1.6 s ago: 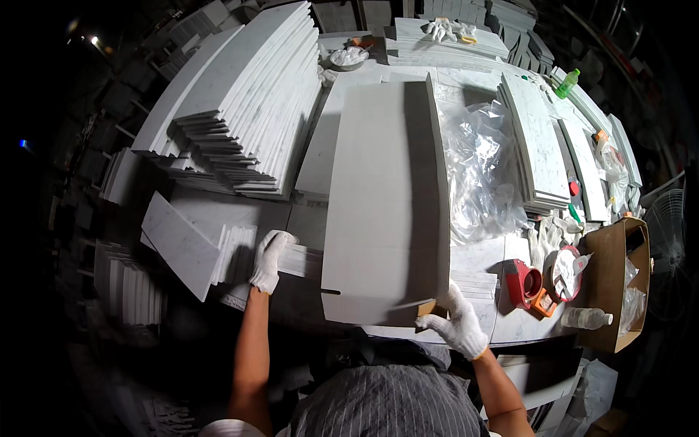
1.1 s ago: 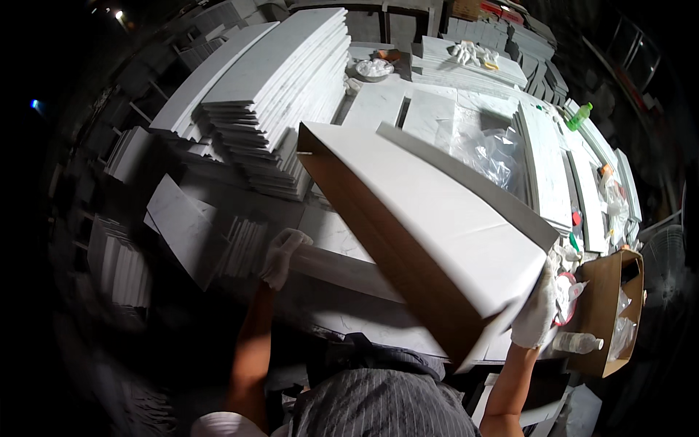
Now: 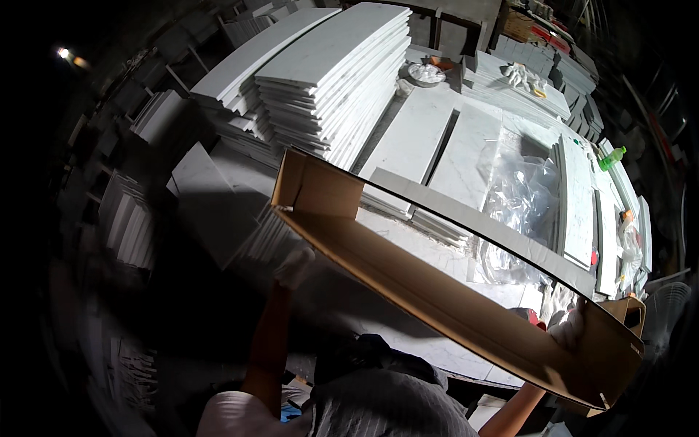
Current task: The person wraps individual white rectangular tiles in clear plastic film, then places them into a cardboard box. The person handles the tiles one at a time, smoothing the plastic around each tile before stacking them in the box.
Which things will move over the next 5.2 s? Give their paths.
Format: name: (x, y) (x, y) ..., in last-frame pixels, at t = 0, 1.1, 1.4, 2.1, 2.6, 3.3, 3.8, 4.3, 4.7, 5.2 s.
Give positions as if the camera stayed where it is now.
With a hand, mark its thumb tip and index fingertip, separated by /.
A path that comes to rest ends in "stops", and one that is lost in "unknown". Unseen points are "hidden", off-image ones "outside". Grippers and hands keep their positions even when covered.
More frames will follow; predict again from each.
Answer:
long white cardboard box: (448, 279) (419, 306) (412, 316) (409, 300) (403, 293) (423, 296) (424, 292) (410, 288) (419, 294) (445, 302)
left hand: (317, 249)/(316, 247) (283, 262)/(290, 259) (288, 244)/(294, 242) (299, 242)/(308, 242) (291, 227)/(294, 217) (320, 243)/(316, 243) (383, 264)/(371, 271) (367, 239)/(363, 214) (341, 232)/(333, 224) (380, 253)/(380, 249)
right hand: (575, 323)/(578, 308) (538, 341)/(535, 320) (547, 343)/(540, 319) (537, 336)/(535, 315) (520, 332)/(522, 311) (494, 320)/(501, 304) (495, 350)/(505, 317) (417, 323)/(439, 273) (479, 346)/(506, 307) (476, 347)/(510, 311)

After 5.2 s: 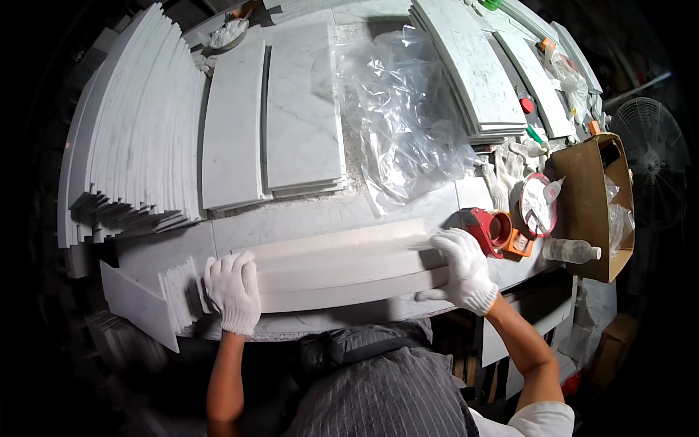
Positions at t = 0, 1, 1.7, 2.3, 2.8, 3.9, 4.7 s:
long white cardboard box: (347, 273) (307, 278) (242, 275) (242, 275) (242, 275) (284, 289) (356, 271)
red tape dispenser: (487, 231) (310, 303) (310, 314) (301, 314) (286, 300) (269, 298) (465, 246)
left hand: (251, 266)/(251, 259) (253, 264)/(250, 263) (293, 307)/(304, 306) (291, 306)/(295, 302) (181, 293)/(185, 298) (236, 297)/(217, 258) (448, 274)/(441, 273)
right hand: (421, 293)/(438, 237) (341, 335)/(337, 297) (358, 348)/(345, 313) (354, 348)/(341, 318) (309, 337)/(318, 296) (287, 324)/(299, 285) (461, 270)/(473, 254)

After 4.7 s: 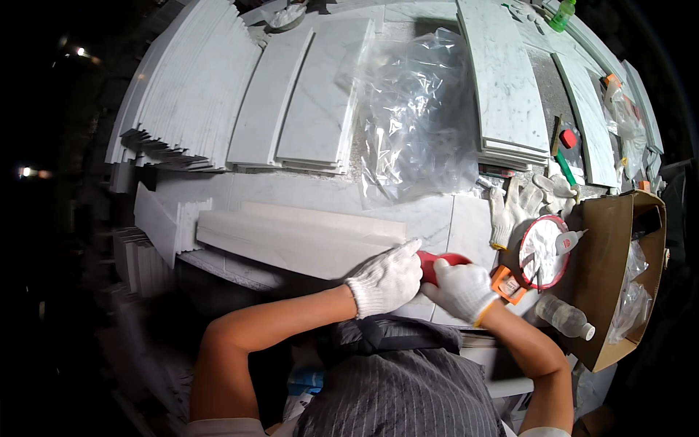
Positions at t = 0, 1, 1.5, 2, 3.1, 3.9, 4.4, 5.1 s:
long white cardboard box: (306, 244) (277, 243) (293, 242) (301, 250) (305, 245) (278, 269) (287, 278) (289, 270)
bundle of white tiles: hidden hidden hidden hidden (314, 235) (301, 257) (301, 257) hidden
red tape dispenser: (440, 265) (474, 269) stops
left hand: (407, 285)/(403, 282) (204, 204)/(225, 203) (232, 211)/(249, 222) (246, 224)/(249, 242) (222, 228)/(223, 214) (216, 260)/(209, 234) (230, 240)/(210, 218) (262, 242)/(255, 232)
right hand: (427, 288)/(448, 277) (413, 246)/(420, 221) (444, 260)/(426, 254) (399, 256)/(395, 273) (407, 273)/(423, 255) (395, 284)/(403, 259) (388, 282)/(391, 278) (286, 279)/(297, 252)

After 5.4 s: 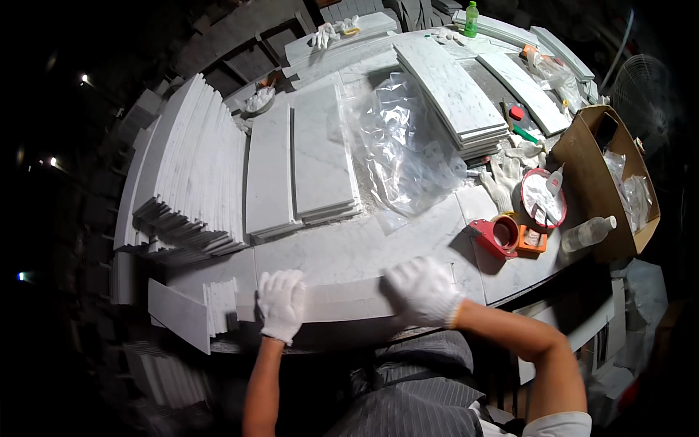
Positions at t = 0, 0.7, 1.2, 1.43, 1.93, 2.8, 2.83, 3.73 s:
long white cardboard box: (347, 302) (348, 306) (358, 305) (352, 307) (336, 302) stops
red tape dispenser: (496, 236) (496, 236) (499, 234) (496, 229) (352, 297) (323, 313) (323, 313) (302, 306)
left hand: (299, 286)/(297, 275) (255, 282)/(252, 283) (302, 280)/(300, 286) (304, 281)/(302, 287) (308, 279)/(305, 283) (297, 301)/(316, 299) (300, 301)/(316, 301) (249, 303)/(255, 305)
right hand: (394, 320)/(394, 280) (426, 305)/(426, 266) (491, 261)/(502, 238) (496, 250)/(501, 233) (370, 320)/(361, 289) (356, 338)/(354, 314) (356, 337)/(354, 314) (320, 324)/(331, 301)

